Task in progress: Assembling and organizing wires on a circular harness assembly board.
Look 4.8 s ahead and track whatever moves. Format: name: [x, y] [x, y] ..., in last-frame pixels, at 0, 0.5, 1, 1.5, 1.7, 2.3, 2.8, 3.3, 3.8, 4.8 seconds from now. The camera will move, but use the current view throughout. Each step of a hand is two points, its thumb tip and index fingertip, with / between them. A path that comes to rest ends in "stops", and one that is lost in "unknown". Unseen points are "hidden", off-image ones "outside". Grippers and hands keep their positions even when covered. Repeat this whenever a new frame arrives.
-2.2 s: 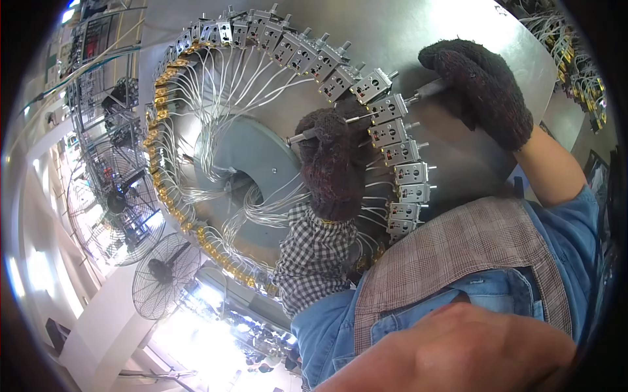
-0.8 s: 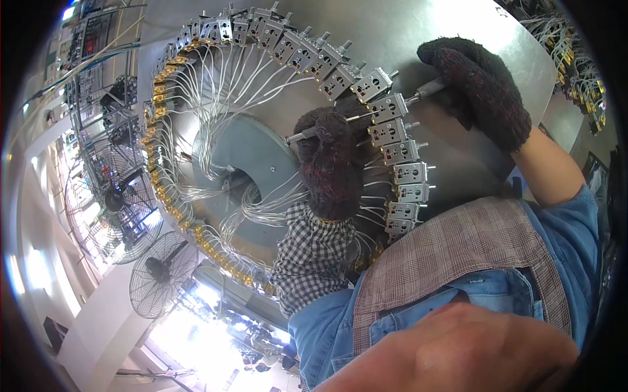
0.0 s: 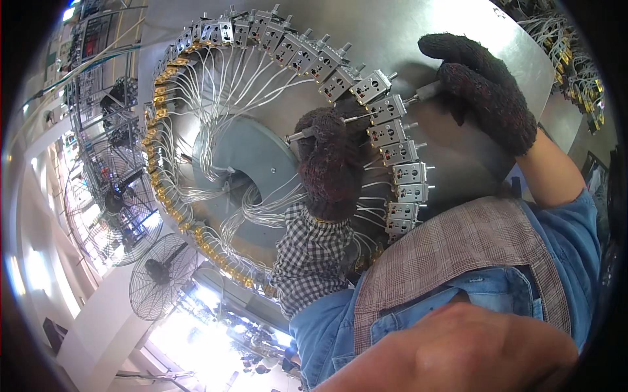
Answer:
slim metal screwdriver with end cap: [321, 128] [322, 150] [324, 149] [325, 148] [325, 147] [325, 148] [325, 148] [327, 150] [325, 150] [329, 166]
gray-handled screwdriver: [430, 90] [435, 119] [432, 124] [434, 118] [431, 118] [433, 118] [432, 118] [433, 117] [433, 119] [436, 142]
left hand: [333, 129]/[331, 112] [324, 144]/[333, 135] [326, 144]/[331, 133] [323, 143]/[331, 131] [331, 146]/[339, 134] [326, 148]/[326, 134] [323, 142]/[332, 131] [328, 143]/[335, 132] [328, 141]/[337, 135] [327, 160]/[336, 149]
right hand: [447, 68]/[427, 49] [460, 104]/[440, 78] [462, 118]/[442, 85] [454, 108]/[436, 85] [456, 104]/[438, 74] [458, 97]/[437, 76] [461, 100]/[439, 76] [451, 101]/[436, 87] [460, 101]/[440, 77] [452, 142]/[442, 110]

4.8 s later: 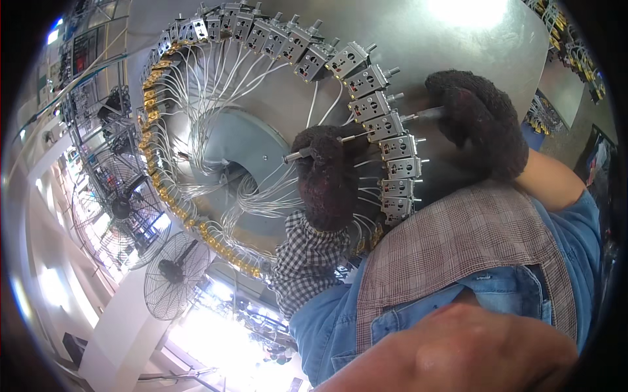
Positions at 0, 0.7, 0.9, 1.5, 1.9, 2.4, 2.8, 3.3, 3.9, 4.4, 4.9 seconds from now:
slim metal screwdriver with end cap: [320, 148] [321, 147] [321, 145] [319, 146] [320, 146] [321, 146] [322, 146] [322, 146] [333, 166] [334, 163] [333, 160]
gray-handled screwdriver: [431, 114] [430, 112] [432, 112] [431, 111] [432, 111] [434, 112] [433, 113] [433, 112] [457, 137] [453, 137] [447, 139]
left hand: [317, 143]/[326, 130] [324, 140]/[329, 131] [351, 138]/[337, 129] [321, 136]/[332, 129] [312, 136]/[333, 128] [312, 136]/[329, 129] [328, 136]/[335, 130] [320, 138]/[330, 127] [338, 158]/[352, 148] [348, 157]/[352, 147] [343, 153]/[346, 141]
right hand: [447, 112]/[433, 79] [453, 115]/[438, 88] [452, 114]/[439, 75] [456, 104]/[437, 78] [457, 98]/[437, 75] [452, 106]/[445, 54] [446, 113]/[443, 87] [458, 101]/[440, 70] [484, 132]/[469, 94] [478, 133]/[464, 99] [471, 131]/[455, 106]

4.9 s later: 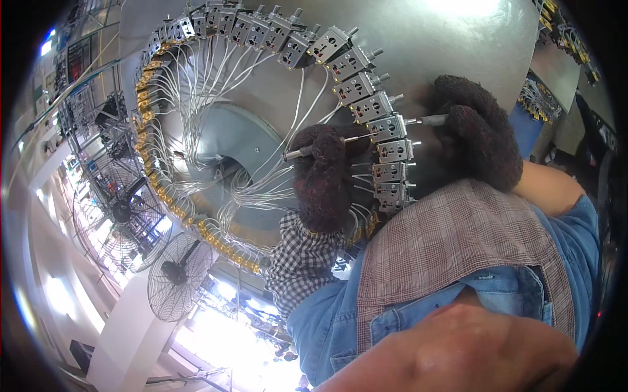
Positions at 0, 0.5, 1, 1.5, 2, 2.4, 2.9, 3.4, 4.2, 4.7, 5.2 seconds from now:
slim metal screwdriver with end cap: [320, 147] [319, 147] [318, 145] [320, 144] [320, 145] [321, 145] [319, 146] [313, 151] [320, 144] [319, 144] [327, 167]
gray-handled screwdriver: [435, 121] [432, 119] [432, 119] [432, 118] [433, 120] [432, 119] [431, 119] [433, 117] [428, 120] [430, 120] [450, 134]
left hand: [329, 139]/[332, 128] [326, 138]/[328, 129] [327, 135]/[326, 129] [334, 138]/[333, 130] [322, 137]/[326, 129] [327, 135]/[343, 132] [340, 139]/[326, 129] [313, 141]/[324, 133] [334, 138]/[332, 129] [319, 138]/[331, 133] [359, 165]/[353, 152]
right hand: [459, 111]/[442, 87] [451, 118]/[442, 88] [451, 126]/[442, 103] [443, 125]/[437, 84] [449, 129]/[449, 82] [449, 123]/[436, 97] [446, 125]/[438, 97] [453, 113]/[438, 78] [449, 130]/[435, 101] [445, 133]/[444, 89] [468, 130]/[453, 100]

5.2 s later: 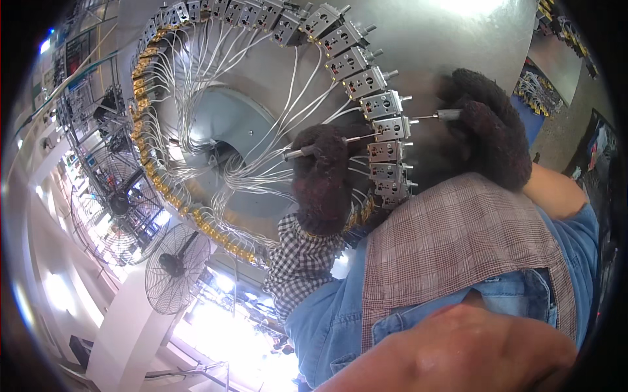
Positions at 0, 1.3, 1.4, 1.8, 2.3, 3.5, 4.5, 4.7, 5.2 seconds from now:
slim metal screwdriver with end cap: [321, 147] [317, 134] [317, 134] [318, 132] [316, 134] stops
gray-handled screwdriver: [448, 115] [435, 121] [436, 123] [432, 118] stops
left hand: [354, 145]/[347, 132] [327, 128]/[326, 119] [330, 127]/[325, 118] [334, 127]/[327, 118] [330, 132]/[330, 115] [344, 138]/[328, 123] [341, 139]/[337, 121] [347, 136]/[349, 119] [347, 137]/[341, 122]
right hand: [467, 110]/[451, 82] [452, 121]/[449, 79] [450, 131]/[448, 89] [448, 133]/[445, 98] [462, 116]/[445, 93] [458, 121]/[441, 95] [456, 131]/[445, 95] [451, 131]/[444, 91] [447, 138]/[439, 105]

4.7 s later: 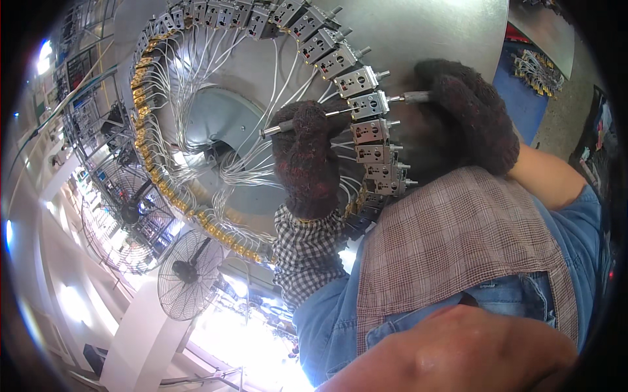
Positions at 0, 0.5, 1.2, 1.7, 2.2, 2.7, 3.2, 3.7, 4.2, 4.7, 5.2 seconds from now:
slim metal screwdriver with end cap: [299, 122] [299, 123] [299, 122] [299, 122] [298, 120] [292, 133] [305, 141] [303, 141] [301, 137] stops
gray-handled screwdriver: [417, 96] [416, 97] [416, 97] [415, 96] [413, 95] [432, 100] [420, 115] stops
left hand: [328, 118]/[329, 101] [331, 121]/[322, 105] [323, 116]/[309, 106] [314, 119]/[315, 108] [332, 128]/[314, 101] [314, 132]/[305, 121] [327, 137]/[317, 123] [309, 137]/[311, 122] [312, 131]/[307, 120] [330, 131]/[318, 120] [314, 130]/[309, 118]
right hand: [436, 101]/[423, 61] [435, 110]/[423, 78] [441, 96]/[423, 66] [438, 103]/[423, 69] [439, 87]/[417, 64] [454, 93]/[436, 68] [444, 115]/[430, 84] [442, 117]/[430, 75] [440, 115]/[431, 74] [434, 118]/[427, 81] [438, 127]/[427, 86]

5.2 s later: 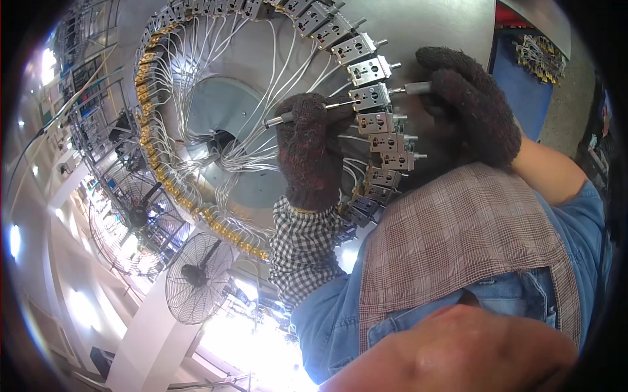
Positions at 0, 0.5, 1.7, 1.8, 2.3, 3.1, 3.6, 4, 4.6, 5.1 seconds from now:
slim metal screwdriver with end cap: [302, 114] [301, 114] [303, 114] [303, 115] [310, 132] [314, 116] [317, 106] [320, 103] [317, 89] [320, 82]
gray-handled screwdriver: [418, 88] [418, 88] [420, 86] [420, 86] [435, 113] [436, 103] [442, 89] [446, 85] [440, 68] [438, 63]
left hand: [315, 108]/[310, 97] [318, 110]/[310, 99] [330, 109]/[319, 98] [330, 110]/[320, 99] [321, 132]/[322, 118] [355, 126]/[346, 103] [354, 110]/[329, 87] [363, 107]/[344, 83] [354, 91]/[340, 71] [355, 87]/[347, 65]
right hand: [441, 97]/[426, 58] [445, 82]/[425, 60] [445, 76]/[423, 57] [445, 74]/[424, 54] [459, 107]/[445, 71] [462, 106]/[443, 69] [466, 93]/[447, 57] [465, 99]/[456, 52] [466, 69]/[447, 40] [454, 82]/[447, 47]

